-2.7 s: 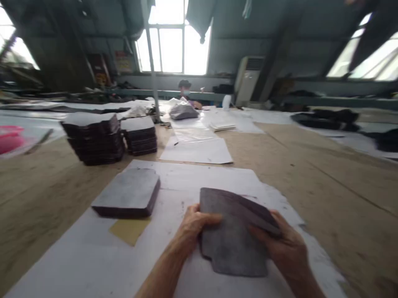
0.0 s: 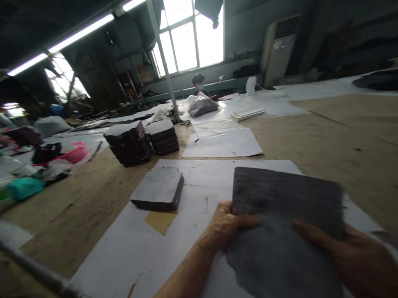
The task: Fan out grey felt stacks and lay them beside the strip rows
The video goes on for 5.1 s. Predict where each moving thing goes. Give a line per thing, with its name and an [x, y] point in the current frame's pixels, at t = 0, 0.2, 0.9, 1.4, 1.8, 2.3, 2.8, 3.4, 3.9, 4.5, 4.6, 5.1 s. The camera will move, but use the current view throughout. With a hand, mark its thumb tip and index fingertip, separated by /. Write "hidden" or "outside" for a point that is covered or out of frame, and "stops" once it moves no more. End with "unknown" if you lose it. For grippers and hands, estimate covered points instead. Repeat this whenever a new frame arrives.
thick stack of grey felt pieces: [286, 236] [272, 242] [272, 241] [264, 252] [257, 250] [265, 245] [271, 254] [264, 252] [258, 255] [264, 259] [264, 259] [265, 265]
left hand: [255, 221]/[252, 215] [256, 221]/[248, 218] [251, 215]/[250, 209] [237, 213]/[229, 203] [237, 215]/[223, 203] [244, 214]/[241, 203] [245, 210]/[242, 202] [242, 213]/[235, 200] [247, 220]/[235, 196] [250, 225]/[236, 199] unknown

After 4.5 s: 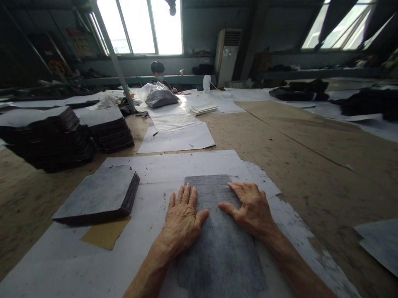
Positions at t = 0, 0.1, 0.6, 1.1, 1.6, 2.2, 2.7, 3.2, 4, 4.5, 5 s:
thick stack of grey felt pieces: [216, 236] [216, 235] [216, 241] [222, 232] [219, 222] [218, 216] outside outside outside outside outside
right hand: [221, 203]/[229, 186] [222, 204]/[229, 185] [227, 201]/[233, 195] [236, 201]/[240, 195] [237, 204]/[232, 195] [248, 205]/[241, 195] unknown

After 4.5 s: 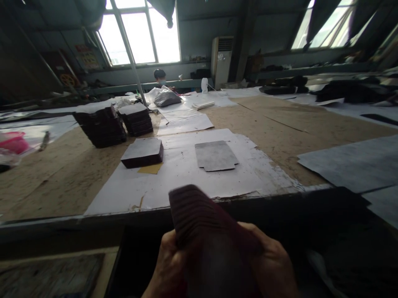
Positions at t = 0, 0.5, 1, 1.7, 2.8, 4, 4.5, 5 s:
thick stack of grey felt pieces: [213, 244] [219, 241] [214, 238] [188, 196] [187, 197] [186, 185] stops
thin stack of grey felt pieces: [216, 156] [216, 156] [216, 156] [216, 156] [216, 156] [218, 161] [218, 160] [241, 162]
left hand: [203, 239]/[200, 244] [200, 242]/[201, 240] [193, 238]/[195, 232] [173, 184]/[175, 183] [194, 202]/[185, 178] [172, 188]/[173, 181] unknown
right hand: [235, 244]/[228, 231] [232, 240]/[228, 234] [228, 235]/[226, 233] [196, 176]/[203, 172] [195, 178]/[196, 168] [223, 152]/[233, 149] [223, 153]/[226, 147] [251, 152]/[253, 150]

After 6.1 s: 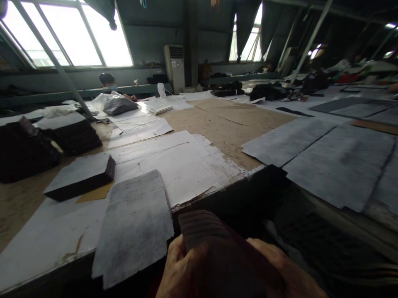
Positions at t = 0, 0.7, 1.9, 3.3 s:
thin stack of grey felt pieces: [221, 257] [238, 259] [234, 260] [240, 262]
left hand: [207, 243]/[210, 237] [215, 256]/[217, 253] [211, 237]/[212, 232] [220, 248]/[215, 242]

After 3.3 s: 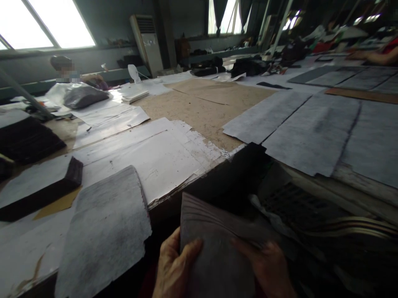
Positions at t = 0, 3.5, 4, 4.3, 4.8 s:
thin stack of grey felt pieces: [219, 251] outside [397, 200] outside outside
right hand: [237, 239]/[232, 233] outside outside outside outside

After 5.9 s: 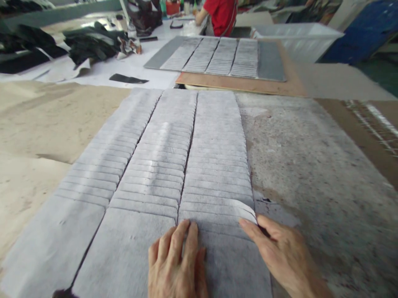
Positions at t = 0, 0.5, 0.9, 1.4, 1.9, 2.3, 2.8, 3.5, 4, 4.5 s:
thin stack of grey felt pieces: [223, 257] [224, 259] [223, 260] [224, 267] [225, 267] [224, 263] [223, 265] [223, 275] stops
left hand: [196, 245]/[197, 224] [194, 247]/[197, 225] [195, 247]/[198, 226] [195, 248]/[197, 225] [195, 248]/[198, 226] [196, 249]/[198, 226] [196, 247]/[199, 224] [194, 251]/[196, 225] [193, 248]/[182, 227] [193, 242]/[185, 228]
right hand: [244, 219]/[266, 245] [243, 219]/[261, 243] [252, 222]/[261, 222] [247, 224]/[253, 213] [248, 222]/[268, 245] [244, 223]/[265, 245] [249, 222]/[260, 239] [254, 234]/[257, 222] [249, 244]/[255, 241] [247, 244]/[251, 247]

